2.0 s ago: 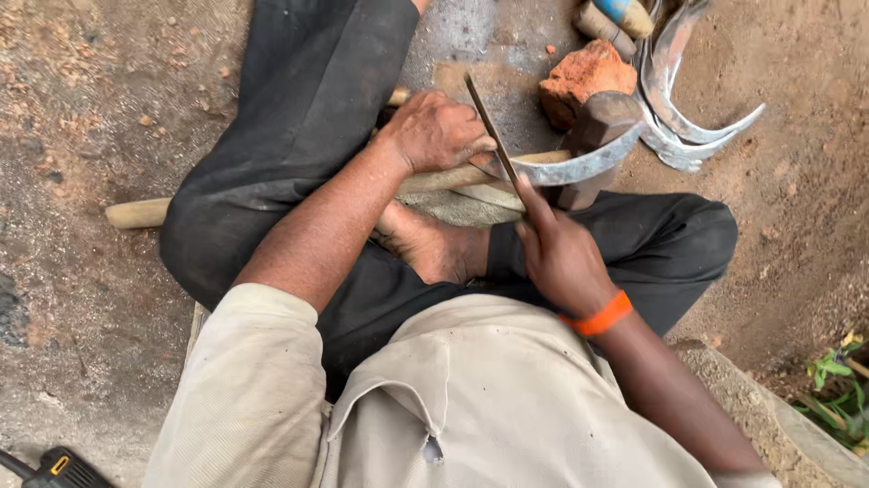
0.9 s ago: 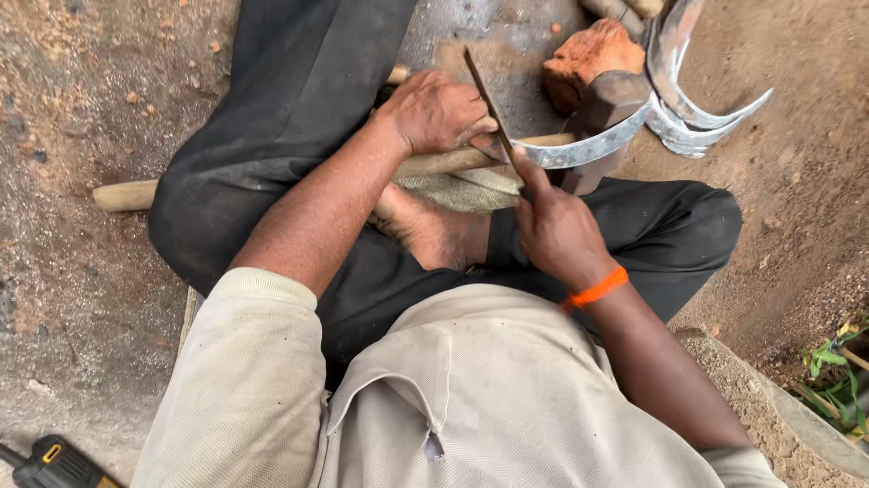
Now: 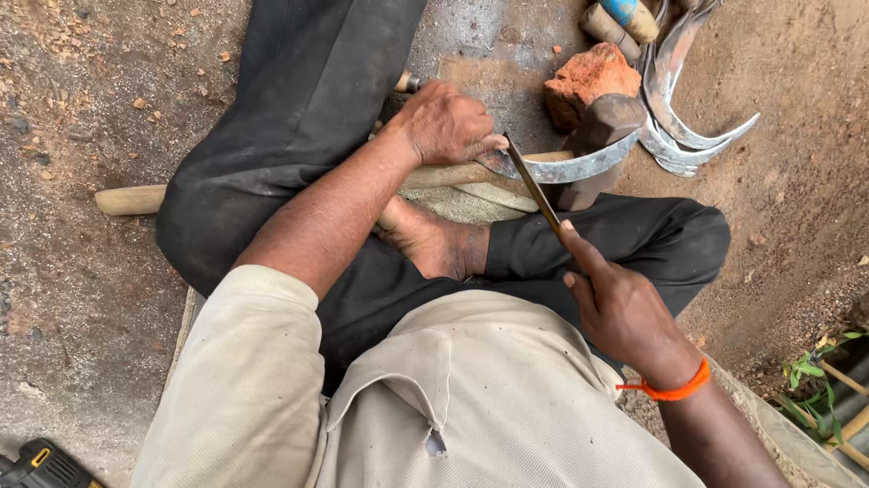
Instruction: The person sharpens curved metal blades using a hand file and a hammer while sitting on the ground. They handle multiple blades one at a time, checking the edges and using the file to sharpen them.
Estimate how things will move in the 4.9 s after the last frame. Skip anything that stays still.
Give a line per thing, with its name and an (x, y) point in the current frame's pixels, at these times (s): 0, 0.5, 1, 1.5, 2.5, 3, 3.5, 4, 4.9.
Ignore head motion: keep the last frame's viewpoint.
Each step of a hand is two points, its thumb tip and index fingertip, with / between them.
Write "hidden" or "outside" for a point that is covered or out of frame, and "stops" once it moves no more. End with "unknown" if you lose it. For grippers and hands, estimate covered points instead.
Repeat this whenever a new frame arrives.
metal hand file: (539, 198) (526, 179) (501, 133) (502, 140) (550, 161) (532, 187) (539, 210) (527, 184) (505, 136)
left hand: (502, 143)/(472, 131) (501, 150)/(483, 140) (504, 154)/(484, 143) (500, 152)/(487, 143) (507, 150)/(475, 147) (510, 157)/(482, 146) stops
right hand: (566, 274)/(568, 216) (545, 259)/(548, 206) (523, 213)/(527, 163) (524, 221)/(527, 172) (576, 249)/(584, 191) (556, 272)/(559, 213) (565, 294)/(564, 238) (548, 263)/(549, 212) (530, 223)/(532, 172)

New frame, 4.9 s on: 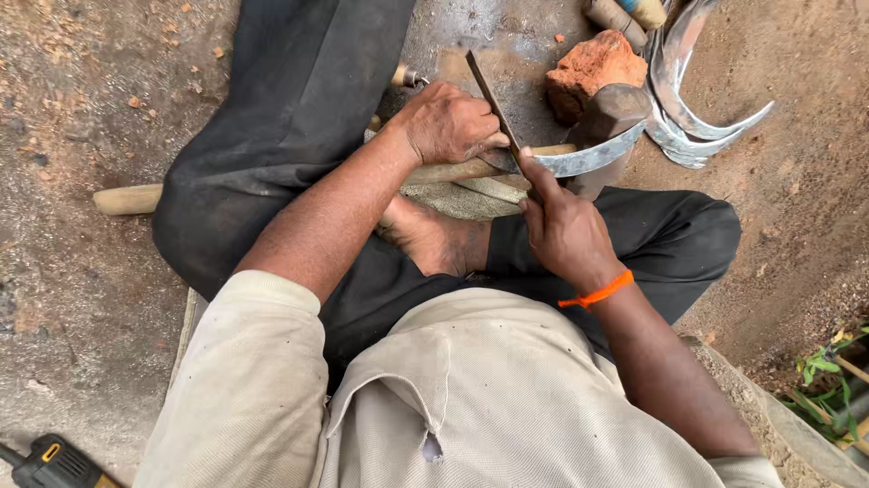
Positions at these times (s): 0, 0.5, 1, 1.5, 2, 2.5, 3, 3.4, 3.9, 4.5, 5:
metal hand file: (501, 119) (500, 110) (551, 195) (514, 142) (540, 184) (544, 187) (514, 131) (515, 139) (510, 126) (657, 46) (768, 56)
curved sickle with wooden handle: (543, 165) (522, 159) (526, 162) (535, 162) stops
left hand: (505, 142)/(483, 130) (508, 138)/(485, 130) (512, 146)/(482, 133) (511, 146)/(485, 135) (513, 146)/(485, 136) (510, 144)/(487, 133) (509, 145)/(487, 134) (505, 142)/(482, 133) (505, 140)/(482, 128) (421, 39)/outside (303, 316)/(200, 261)
right hand: (528, 208)/(529, 155) (533, 194)/(531, 139) (581, 282)/(582, 219) (540, 227)/(541, 173) (567, 268)/(567, 204) (570, 271)/(569, 212) (543, 220)/(543, 169) (543, 228)/(543, 176) (534, 213)/(535, 159) (612, 173)/(641, 112) (658, 156)/(701, 114)

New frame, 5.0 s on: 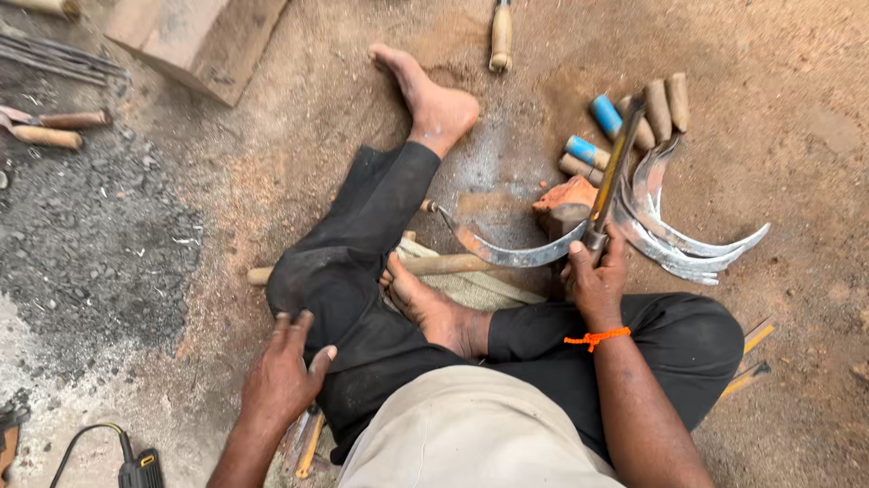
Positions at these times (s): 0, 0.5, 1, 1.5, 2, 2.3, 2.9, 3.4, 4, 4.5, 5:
metal hand file: (614, 176) (602, 191) (603, 188) (579, 180) (592, 176) (591, 182) (596, 188) (581, 188) (599, 201) (593, 207) (595, 211)
curved sickle with wooden handle: (497, 256) (497, 256) (497, 256) (497, 256) (497, 256) (497, 256) (497, 256) (497, 256) (478, 265) (442, 268) (441, 267)
left hand: (329, 344)/(283, 298) (427, 418)/(443, 361) (485, 436)/(483, 395) outside/(557, 458) (528, 487)/(540, 460) (547, 458)/(557, 434) (524, 293)/(524, 273) (430, 247)/(412, 233) (432, 246)/(426, 240) (411, 233)/(408, 224) (412, 244)/(413, 229)
right hand: (576, 245)/(601, 217) (568, 254)/(589, 227) (570, 229)/(591, 201) (548, 242)/(568, 216) (557, 239)/(579, 209) (557, 245)/(581, 215) (564, 250)/(581, 223) (548, 245)/(568, 220) (561, 248)/(586, 227) (562, 252)/(586, 230) (563, 256)/(585, 234)

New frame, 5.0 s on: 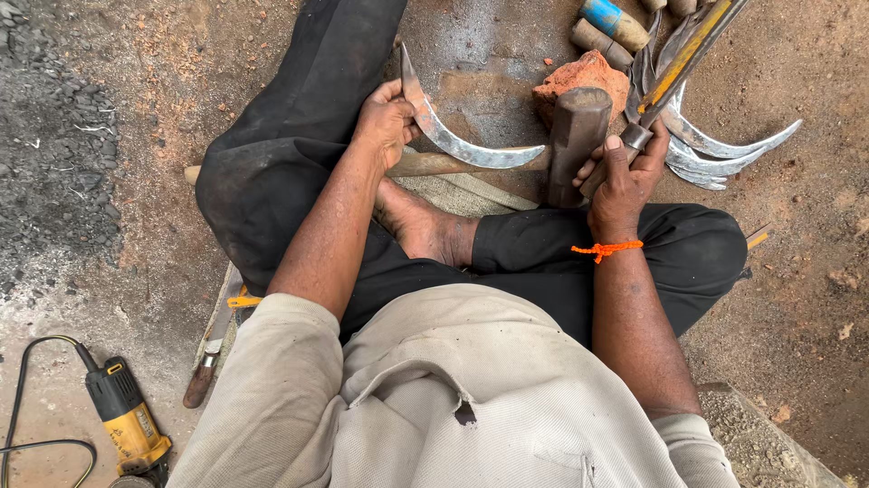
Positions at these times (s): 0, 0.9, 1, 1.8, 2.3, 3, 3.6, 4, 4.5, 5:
metal hand file: (675, 73) (575, 104) (552, 116) (509, 131) (490, 104) (507, 127) (497, 138) (479, 95) (506, 134) (507, 129)
curved sickle with wooden handle: (448, 142) (420, 79) (431, 80) (452, 93) (457, 96) (455, 101) (461, 106) (459, 105) (461, 108) (466, 113)
left hand: (414, 107)/(416, 86) (472, 98)/(456, 90) (482, 104)/(460, 101) (492, 112)/(467, 108) (493, 122)/(470, 112) (495, 114)/(470, 114) (494, 125)/(470, 118) (493, 119)/(474, 114) stops
right hand: (613, 138)/(649, 108) (568, 197)/(575, 161) (556, 202)/(575, 142) (528, 196)/(534, 144) (513, 180)/(510, 128) (524, 187)/(535, 138) (510, 205)/(518, 154) (503, 157)/(507, 110) (528, 196)/(535, 151) (529, 188)/(531, 150)

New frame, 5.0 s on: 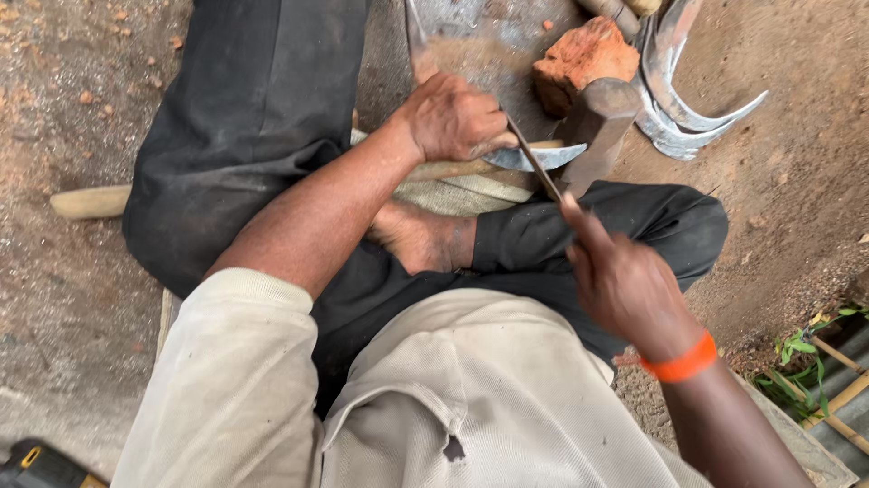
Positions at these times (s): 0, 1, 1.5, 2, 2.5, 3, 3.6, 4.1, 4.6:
metal hand file: (538, 168) (506, 108) (513, 131) (543, 179) (548, 184) (531, 153) (511, 130) (530, 174) (551, 155)
right hand: (572, 247)/(570, 199) (531, 199)/(532, 139) (542, 219)/(541, 161) (573, 270)/(571, 208) (582, 277)/(581, 215) (561, 236)/(558, 179) (540, 220)/(542, 160) (553, 258)/(554, 195) (573, 244)/(581, 179)

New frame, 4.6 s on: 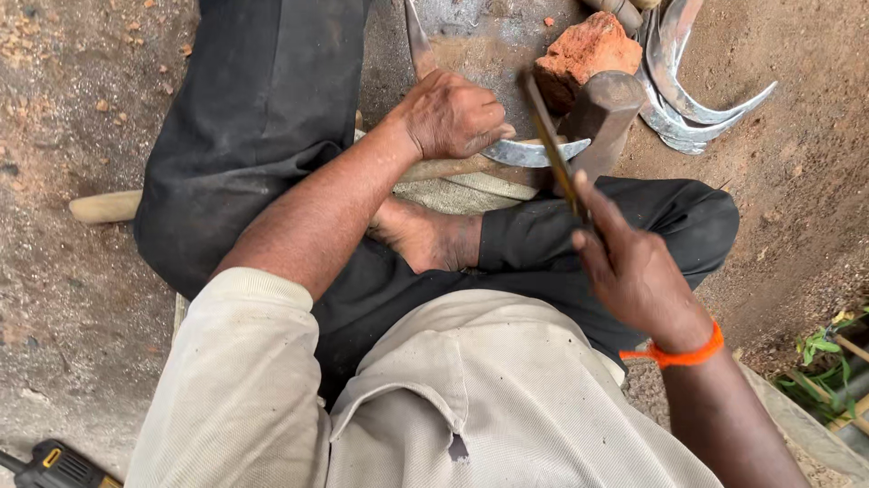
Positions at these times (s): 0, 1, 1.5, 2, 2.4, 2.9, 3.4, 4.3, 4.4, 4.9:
metal hand file: (554, 152) (566, 175) (565, 168) (536, 115) (538, 123) (515, 95) (526, 128) (546, 177) (550, 176) (511, 113)
left hand: (506, 134)/(473, 126) (522, 129)/(490, 121) (529, 129)/(497, 120) (528, 134)/(505, 124) (527, 133)/(500, 122) (526, 136)/(498, 124) (521, 135)/(499, 125) (514, 135)/(489, 122) (512, 138)/(488, 126) (513, 141)/(489, 130)
right hand: (577, 240)/(584, 175) (610, 259)/(604, 195) (597, 257)/(595, 196) (567, 208)/(565, 153) (573, 217)/(572, 164) (551, 187)/(550, 130) (557, 220)/(556, 160) (573, 256)/(572, 194) (576, 260)/(573, 196) (546, 213)/(543, 157)

